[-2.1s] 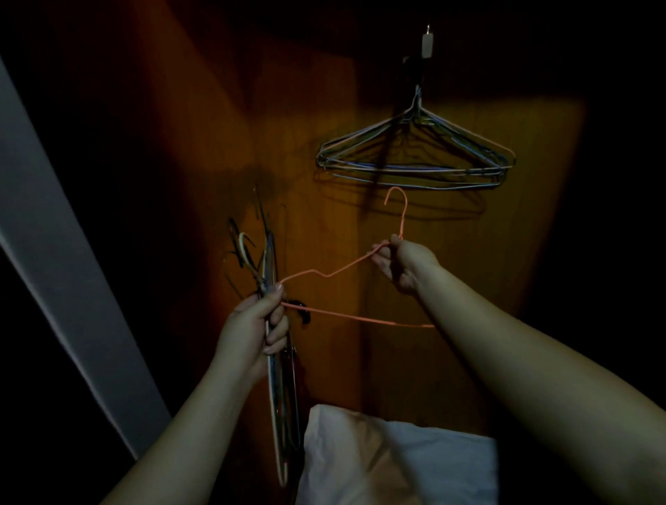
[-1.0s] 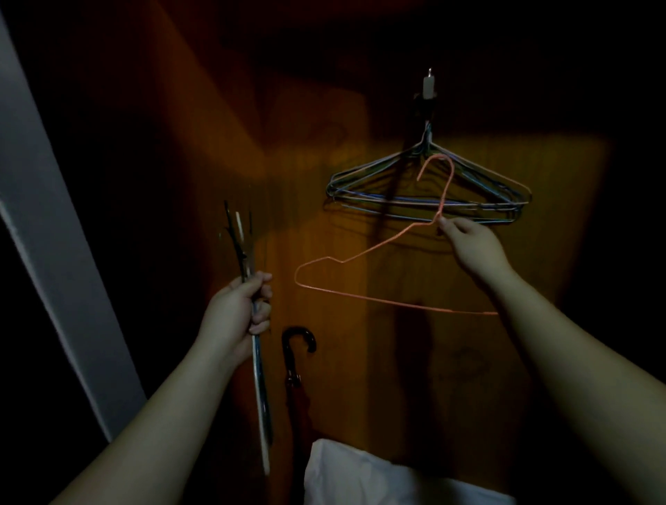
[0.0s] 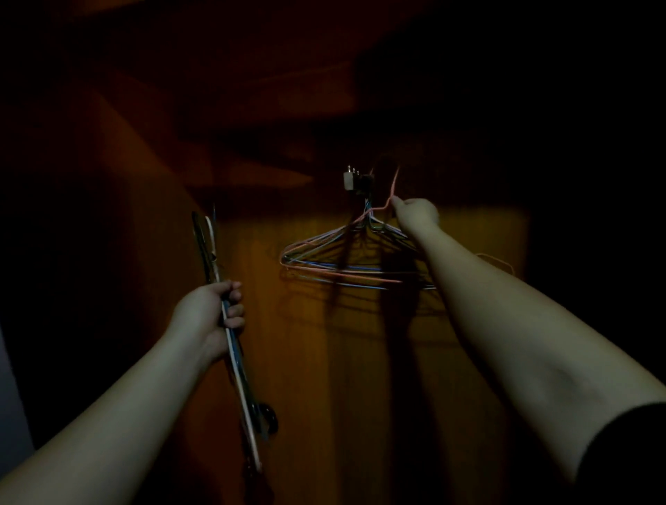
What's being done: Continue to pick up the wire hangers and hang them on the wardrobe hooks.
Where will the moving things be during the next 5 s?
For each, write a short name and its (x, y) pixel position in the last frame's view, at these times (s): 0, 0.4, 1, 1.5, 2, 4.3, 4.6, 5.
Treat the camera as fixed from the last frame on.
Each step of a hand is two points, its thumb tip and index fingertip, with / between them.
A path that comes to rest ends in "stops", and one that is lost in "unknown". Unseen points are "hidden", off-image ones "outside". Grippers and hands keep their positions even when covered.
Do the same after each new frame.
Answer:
orange wire hanger: (387, 242) (382, 238) (376, 243) (367, 252) (366, 252) (341, 260) stops
white wire hanger: (231, 342) (238, 339) (248, 342) (236, 352) (223, 366) (169, 416) (166, 424) (173, 417)
dark green wire hanger: (232, 331) (240, 325) (250, 331) (240, 339) (229, 353) (177, 399) (180, 401) (185, 395)
left hand: (234, 284)/(242, 285) (242, 279)/(250, 280) (251, 280)/(260, 281) (242, 287)/(251, 289) (238, 294)/(248, 295) (212, 353)/(216, 363) (215, 367)/(216, 370) (214, 369)/(213, 369)
right hand: (397, 195)/(398, 207) (386, 196)/(387, 212) (374, 198)/(377, 211) (366, 208)/(372, 222) (366, 213)/(380, 221) (262, 295)/(268, 302) (275, 293)/(284, 299) (278, 294)/(284, 296)

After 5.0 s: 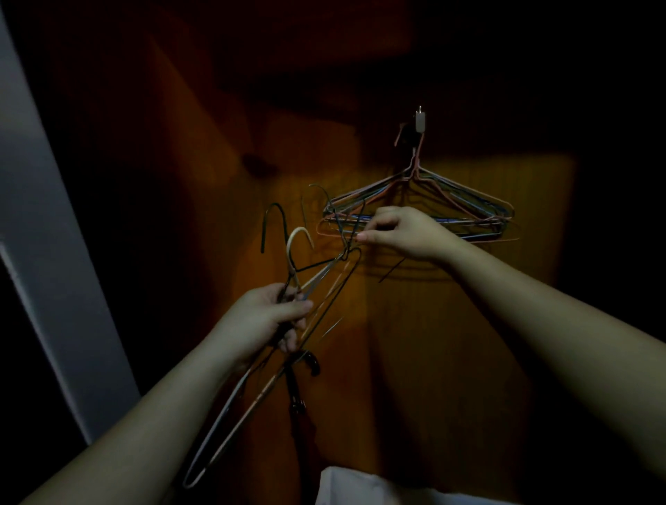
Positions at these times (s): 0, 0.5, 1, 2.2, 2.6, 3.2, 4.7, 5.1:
thin metal wire hanger: (341, 283) (342, 275) (350, 285) (356, 289) (369, 283) (398, 295) (436, 323) (450, 273)
thin metal wire hanger: (328, 286) (327, 282) (328, 289) hidden (312, 300) (309, 295) (263, 353) (275, 321)
white wire hanger: (281, 344) (284, 328) (283, 341) hidden (274, 345) (294, 343) (254, 370) (273, 345)
dark green wire hanger: (288, 325) (290, 320) (288, 331) hidden (279, 337) (292, 334) (262, 357) (277, 338)
right hand: (357, 236)/(361, 239) (352, 227)/(355, 232) (357, 238)/(351, 234) (365, 254)/(365, 254) (405, 255)/(380, 248) (388, 276)/(384, 266) (430, 302)/(426, 302) (454, 224)/(446, 241)

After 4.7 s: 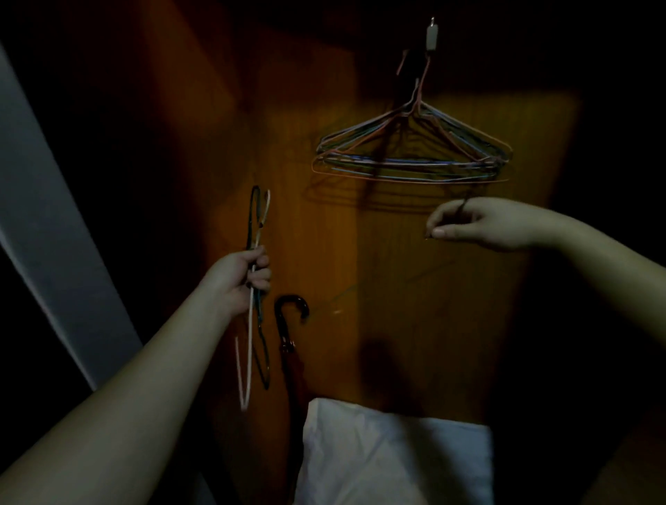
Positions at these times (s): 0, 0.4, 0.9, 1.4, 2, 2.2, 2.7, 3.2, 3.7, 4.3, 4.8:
thin metal wire hanger: (432, 255) (447, 209) (459, 147) (440, 123) (418, 133) (417, 135) (418, 134) hidden hidden hidden hidden
thin metal wire hanger: (258, 286) (270, 254) hidden hidden hidden hidden hidden (301, 188) (307, 204) (382, 200) (468, 164)
white wire hanger: (250, 302) (269, 277) (289, 215) (306, 201) (310, 210) (309, 212) (302, 221) (287, 246) (263, 261) (253, 271) (292, 252)
dark green wire hanger: (257, 289) (273, 271) (290, 200) (305, 191) (311, 200) (310, 202) (303, 214) (294, 240) (273, 260) (261, 272) (296, 248)
left hand: (266, 249)/(263, 251) (272, 222)/(275, 225) (284, 153)/(289, 151) (296, 137)/(305, 134) (304, 144)/(312, 142) (303, 145)/(311, 145) (301, 156)/(309, 155) (300, 177)/(305, 177) (283, 213)/(290, 215) (284, 221)/(293, 225) (305, 200)/(314, 199)
right hand: (428, 234)/(423, 235) (456, 158)/(446, 176) (467, 95)/(465, 106) (454, 61)/(449, 66) (421, 89)/(419, 97) (419, 88)/(419, 96) (418, 88)/(423, 104) (398, 108)/(405, 115) (309, 159)/(304, 153) (376, 150)/(380, 169) (469, 120)/(472, 132)

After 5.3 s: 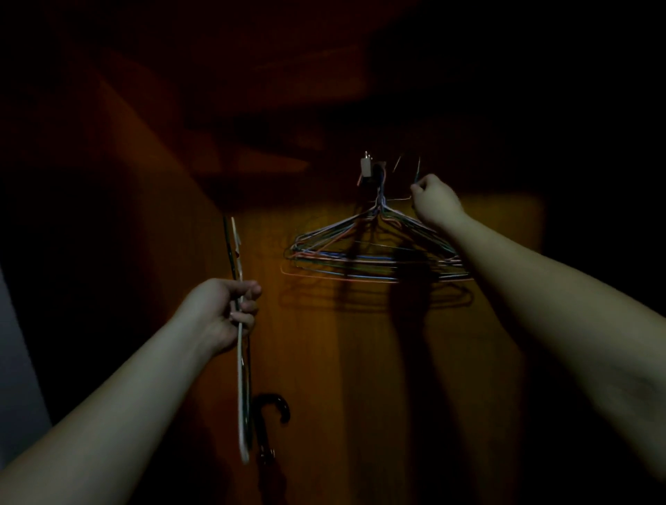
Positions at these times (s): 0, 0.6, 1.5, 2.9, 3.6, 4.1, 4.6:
thin metal wire hanger: (414, 227) (389, 217) (385, 235) hidden hidden hidden hidden
white wire hanger: (240, 338) (253, 339) (241, 351) (239, 459) (314, 425) (358, 438) (384, 427)
dark green wire hanger: (246, 338) (253, 340) (243, 353) (247, 441) (277, 433) (268, 411) (240, 394)
left hand: (253, 292)/(259, 285) (261, 289)/(270, 283) (257, 302)/(266, 297) (276, 389)/(286, 396) (257, 404)/(273, 407) (246, 375)/(263, 379) (250, 361)/(265, 369)
right hand: (415, 182)/(418, 185) (387, 179)/(388, 183) (382, 196)/(388, 206) (266, 375)/(260, 393) (344, 373)/(341, 391) (393, 402)/(382, 416) (393, 381)/(387, 402)

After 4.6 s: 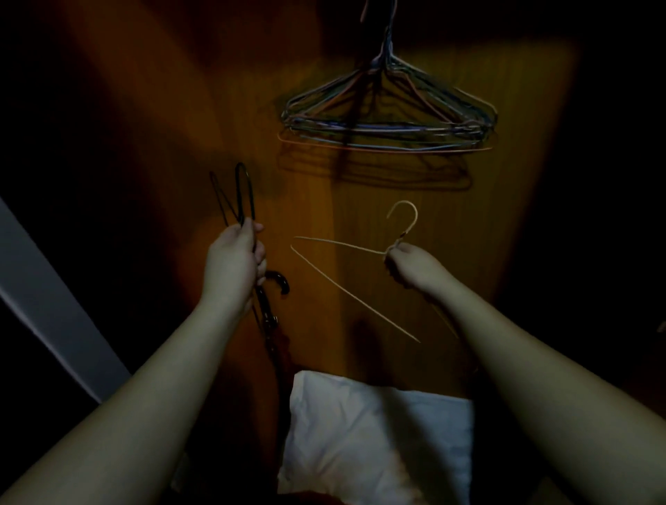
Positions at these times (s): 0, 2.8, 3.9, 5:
white wire hanger: (380, 279) (375, 103) (381, 100) (381, 100)
dark green wire hanger: (241, 250) (220, 213) (302, 223) (397, 70)
left hand: (248, 219)/(264, 228) (194, 163)/(217, 172) (304, 177)/(304, 196) (291, 64)/(293, 65)
right hand: (389, 246)/(383, 263) (385, 36)/(395, 53) (375, 201)/(384, 211) (467, 43)/(471, 56)

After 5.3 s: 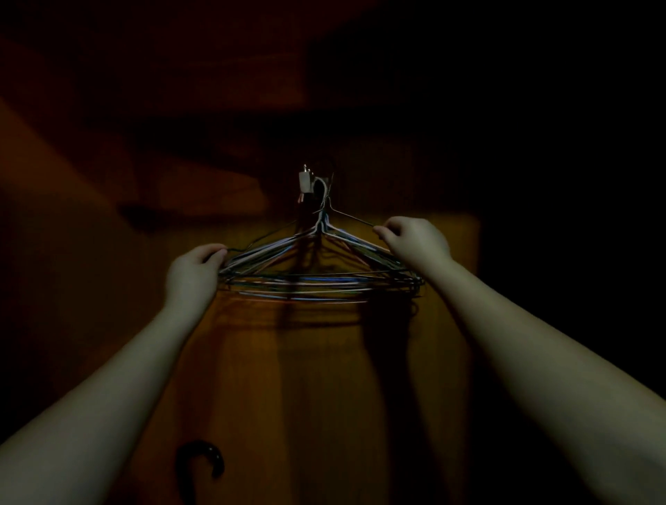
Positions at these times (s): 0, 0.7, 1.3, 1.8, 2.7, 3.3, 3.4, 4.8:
dark green wire hanger: (325, 245) (315, 266) hidden hidden hidden hidden hidden hidden
left hand: (221, 248)/(223, 245) (215, 276)/(210, 277) (239, 268)/(219, 253) (264, 270)/(264, 252) (273, 270)/(267, 252) (274, 271)/(262, 252) (272, 273)/(259, 254) outside
right hand: (375, 225)/(381, 233) (359, 248)/(370, 256) (365, 262)/(378, 226) (363, 261)/(367, 241) (364, 257)/(360, 240) (361, 259)/(367, 233) (361, 261)/(368, 234) outside

